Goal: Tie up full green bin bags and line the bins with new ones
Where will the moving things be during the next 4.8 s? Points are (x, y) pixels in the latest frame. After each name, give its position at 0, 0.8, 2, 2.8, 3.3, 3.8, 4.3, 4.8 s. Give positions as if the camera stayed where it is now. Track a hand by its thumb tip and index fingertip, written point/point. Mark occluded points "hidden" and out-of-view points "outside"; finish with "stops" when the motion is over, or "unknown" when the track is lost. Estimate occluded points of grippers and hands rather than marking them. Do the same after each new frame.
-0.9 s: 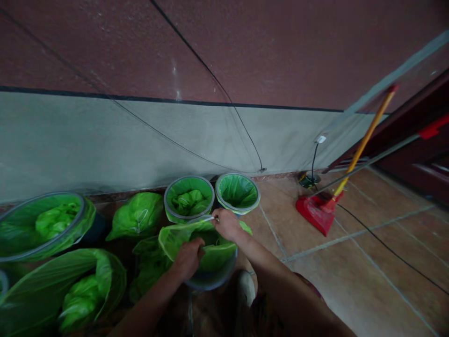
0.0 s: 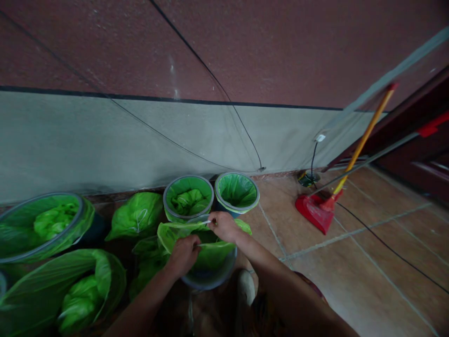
left hand: (197, 247)/(200, 249) (198, 230)/(198, 236) (193, 223)/(195, 231) (205, 231)/(202, 247) (202, 242)/(204, 242) (199, 242)/(204, 242) (200, 236)/(203, 238) (196, 236)/(193, 247)
right hand: (210, 225)/(208, 226) (204, 235)/(196, 230) (213, 206)/(212, 201) (203, 236)/(202, 228) (213, 240)/(209, 239) (203, 238)/(198, 241) (204, 232)/(200, 235) (221, 220)/(216, 220)

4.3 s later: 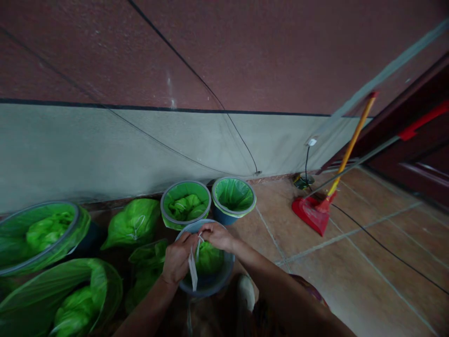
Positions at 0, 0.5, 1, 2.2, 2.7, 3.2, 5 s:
full green drawstring bin bag: (208, 257) (204, 255) (203, 254) (203, 258) (202, 258) (206, 259) (189, 257)
left hand: (197, 241)/(200, 243) (194, 241)/(191, 253) (192, 232)/(187, 242) (199, 237)/(198, 236) (194, 238)/(198, 233) (194, 238)/(195, 230) unknown
right hand: (202, 237)/(198, 240) (218, 225)/(213, 224) unknown

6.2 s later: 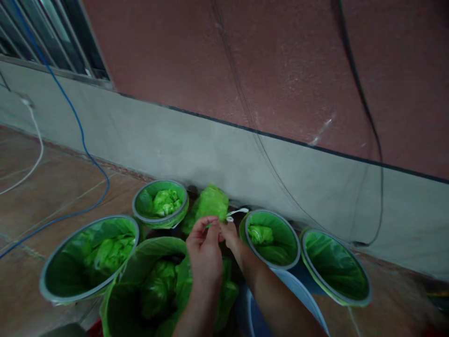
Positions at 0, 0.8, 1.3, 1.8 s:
empty green bin bag: (226, 286) (227, 285) (229, 285) outside
left hand: (218, 221)/(218, 221) (214, 221)/(211, 220) (225, 222)/(221, 222) (322, 313)/(320, 320)

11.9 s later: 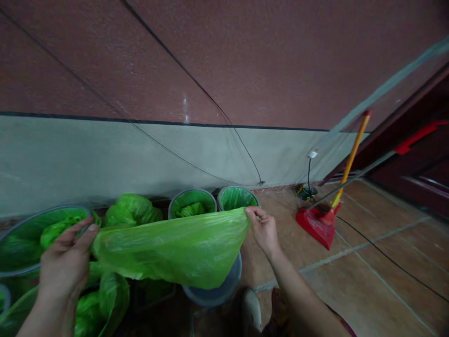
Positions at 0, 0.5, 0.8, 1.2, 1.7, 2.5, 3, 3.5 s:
empty green bin bag: (179, 248) (196, 248) (199, 247) (198, 252) (207, 261) (210, 246) (217, 242) (213, 234)
right hand: (248, 210)/(244, 214) (259, 208)/(256, 209) (264, 211)/(260, 211) (244, 217)/(242, 208) (210, 230)/(207, 233) (235, 221)/(233, 203) (264, 199)/(261, 197) (277, 197)/(278, 203)

